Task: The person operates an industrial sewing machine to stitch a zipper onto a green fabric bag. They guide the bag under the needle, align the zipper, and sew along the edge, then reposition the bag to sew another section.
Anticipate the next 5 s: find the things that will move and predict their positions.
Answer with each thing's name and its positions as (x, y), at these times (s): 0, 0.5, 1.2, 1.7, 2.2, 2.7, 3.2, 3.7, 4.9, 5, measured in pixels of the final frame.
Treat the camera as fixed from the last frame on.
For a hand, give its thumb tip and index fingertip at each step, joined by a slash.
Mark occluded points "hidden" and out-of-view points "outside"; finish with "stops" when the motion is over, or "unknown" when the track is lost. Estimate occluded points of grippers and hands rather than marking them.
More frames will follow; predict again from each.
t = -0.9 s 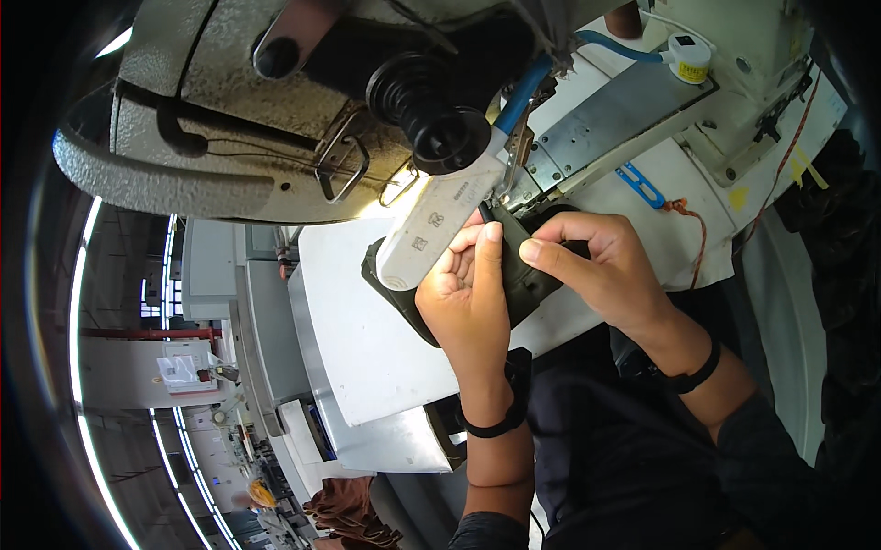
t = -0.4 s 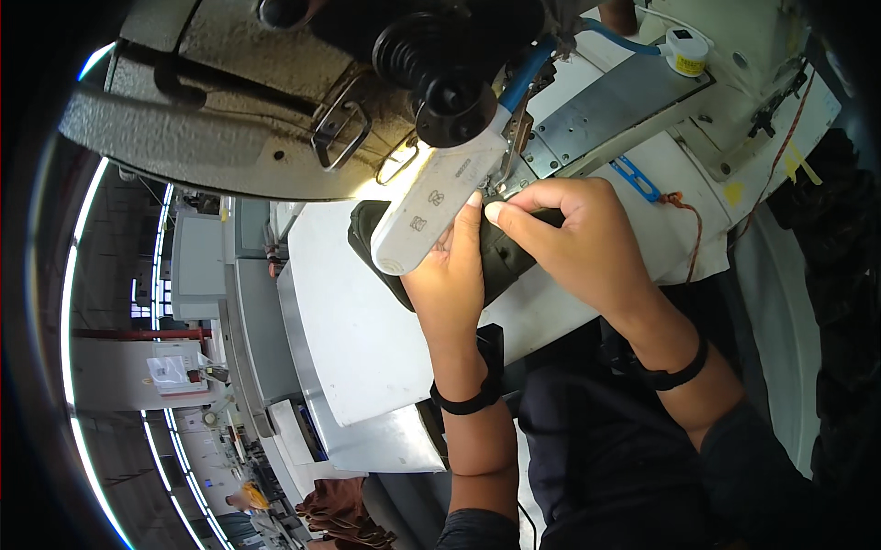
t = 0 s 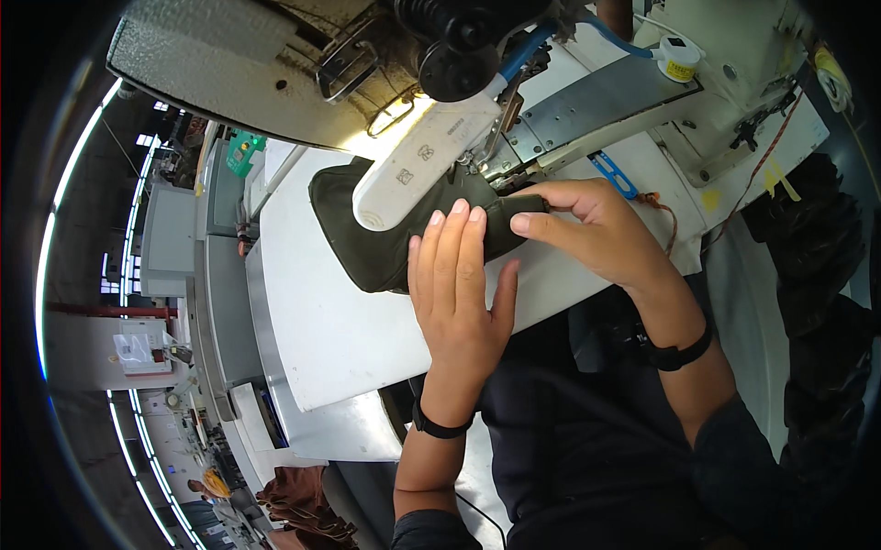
dark green fabric zipper bag: (413, 231) (400, 237) (395, 214) (397, 207) (402, 206) stops
left hand: (503, 259)/(478, 212) (471, 260)/(482, 214) (471, 243)/(476, 189) (458, 238)/(482, 193) (466, 244)/(480, 193) (471, 243)/(480, 194) (468, 246)/(479, 191) (466, 244)/(481, 194) (543, 252)/(483, 183) (536, 247)/(482, 177)
right hand: (519, 219)/(507, 214) (509, 226)/(511, 239) (529, 159)/(539, 180) (535, 137)/(518, 130) (507, 151)/(520, 148) (508, 148)/(521, 147) (507, 145)/(518, 143) (506, 144)/(517, 145) stops

